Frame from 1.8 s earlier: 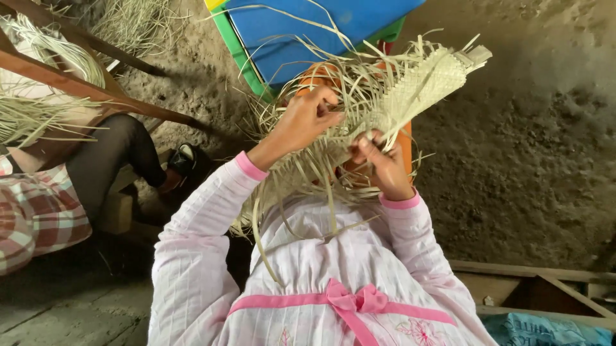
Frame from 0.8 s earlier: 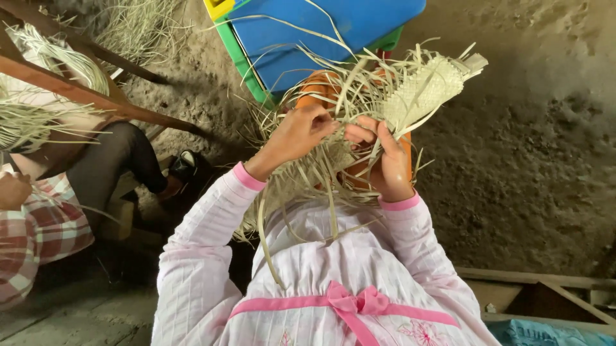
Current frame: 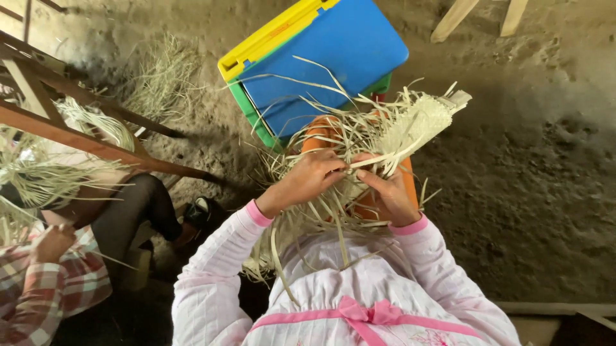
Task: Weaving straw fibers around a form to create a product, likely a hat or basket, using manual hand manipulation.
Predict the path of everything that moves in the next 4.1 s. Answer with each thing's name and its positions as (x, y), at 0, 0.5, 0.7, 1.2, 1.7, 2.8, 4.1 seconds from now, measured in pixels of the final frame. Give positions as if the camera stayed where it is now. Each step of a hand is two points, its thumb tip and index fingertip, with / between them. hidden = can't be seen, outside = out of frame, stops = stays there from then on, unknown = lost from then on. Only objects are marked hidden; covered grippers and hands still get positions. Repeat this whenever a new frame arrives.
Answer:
left hand: (346, 175)/(347, 173) (342, 189)/(344, 183) (345, 165)/(358, 162) (371, 161)/(384, 161) (379, 137)/(389, 125) (384, 113)/(399, 86) (320, 173)/(321, 174)
right hand: (357, 174)/(358, 154) (362, 174)/(363, 155) (379, 180)/(374, 163) (363, 190)/(368, 182) (386, 186)/(388, 162) (392, 164)/(394, 146) (363, 174)/(362, 173)

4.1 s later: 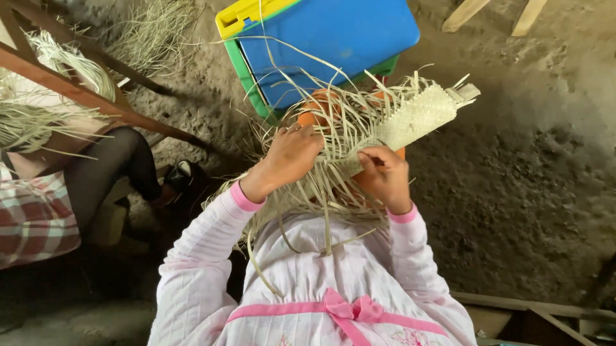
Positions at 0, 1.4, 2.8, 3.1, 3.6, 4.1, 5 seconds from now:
left hand: (313, 148)/(314, 149) (320, 160)/(317, 168) (330, 155)/(318, 164) (331, 160)/(318, 168) (328, 161)/(318, 166) (332, 164)/(319, 170) (336, 161)/(323, 165)
right hand: (357, 155)/(357, 154) (346, 152)/(343, 144) (332, 169)/(340, 172) (330, 172)/(332, 177) (343, 152)/(344, 150) (342, 154)/(341, 151) (342, 192)/(345, 184)

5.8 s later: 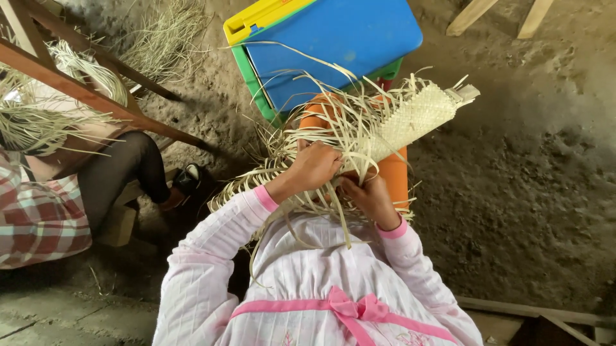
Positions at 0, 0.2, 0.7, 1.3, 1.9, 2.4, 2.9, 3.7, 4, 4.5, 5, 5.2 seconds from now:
left hand: (339, 164)/(328, 170) (341, 163)/(329, 172) (341, 158)/(330, 170) (337, 168)/(331, 172) (339, 162)/(326, 169) (343, 157)/(331, 166) (337, 163)/(330, 170) (340, 157)/(331, 162) (348, 155)/(336, 158) (332, 150)/(322, 156) (331, 150)/(327, 152) (332, 156)/(330, 159)
right hand: (339, 182)/(340, 180) (343, 172)/(342, 176) (343, 171)/(342, 176) (350, 157)/(348, 157) (345, 176)/(351, 172) (350, 172)/(354, 171) (348, 159)/(350, 164) (357, 156)/(360, 155) (343, 176)/(348, 169) (344, 175)/(348, 182) (343, 168)/(343, 159) (341, 162)/(341, 147)

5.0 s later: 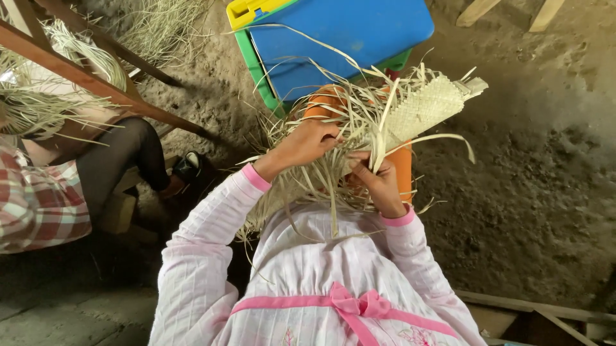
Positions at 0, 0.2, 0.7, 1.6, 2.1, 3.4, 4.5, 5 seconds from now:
left hand: (336, 142)/(332, 144) (337, 148)/(335, 151) (335, 157)/(340, 163) (339, 156)/(340, 150) (344, 141)/(338, 145) (344, 159)/(341, 163) (346, 150)/(346, 154) (346, 155)/(342, 156)
right hand: (348, 160)/(348, 152) (346, 154)/(347, 139) (332, 188)/(337, 178) (337, 196)/(342, 185) (371, 155)/(366, 153) (342, 190)/(344, 181) (353, 163)/(360, 157) (343, 180)/(339, 175)

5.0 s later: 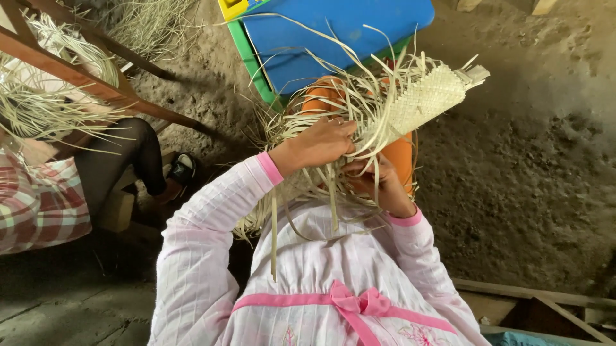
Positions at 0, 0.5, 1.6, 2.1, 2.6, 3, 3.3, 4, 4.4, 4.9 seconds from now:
left hand: (345, 148)/(341, 149) (354, 138)/(351, 145) (391, 43)/(377, 60) (339, 105)/(342, 98) (331, 144)/(320, 153) (331, 152)/(328, 157) (329, 149)/(328, 159) (327, 152)/(326, 160) (329, 148)/(322, 159) (335, 149)/(327, 157)
right hand: (343, 175)/(339, 170) (356, 152)/(362, 140) (337, 183)/(328, 178) (357, 170)/(343, 160) (342, 165)/(339, 169) (339, 168)/(341, 165) (338, 162)/(336, 168) (338, 146)/(336, 143) (338, 165)/(342, 157) (359, 163)/(366, 157)

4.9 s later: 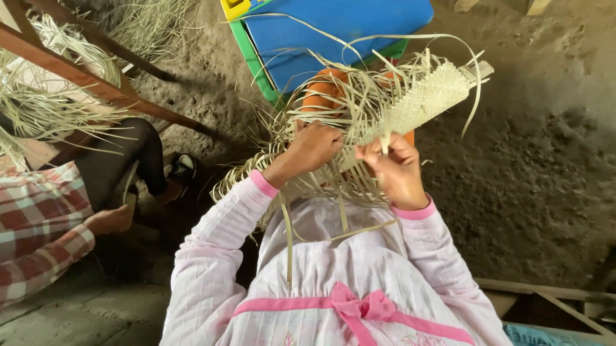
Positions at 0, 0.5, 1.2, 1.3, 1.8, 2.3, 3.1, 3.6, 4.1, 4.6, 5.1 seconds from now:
left hand: (338, 144)/(331, 151) (339, 149)/(332, 154) (340, 147)/(331, 154) (340, 148)/(332, 154) (344, 141)/(335, 154) (347, 148)/(339, 154) (342, 153)/(335, 155) (346, 145)/(337, 154) (351, 150)/(341, 157) (347, 146)/(340, 153) (349, 154)/(343, 153)
right hand: (365, 155)/(372, 149) (344, 158)/(350, 171) (353, 140)/(356, 143) (349, 139)/(355, 139) (346, 168)/(348, 162) (360, 149)/(366, 140) (369, 136)/(371, 138) (358, 149)/(365, 146) (351, 168)/(361, 154) (357, 154)/(356, 161) (368, 139)/(370, 140)

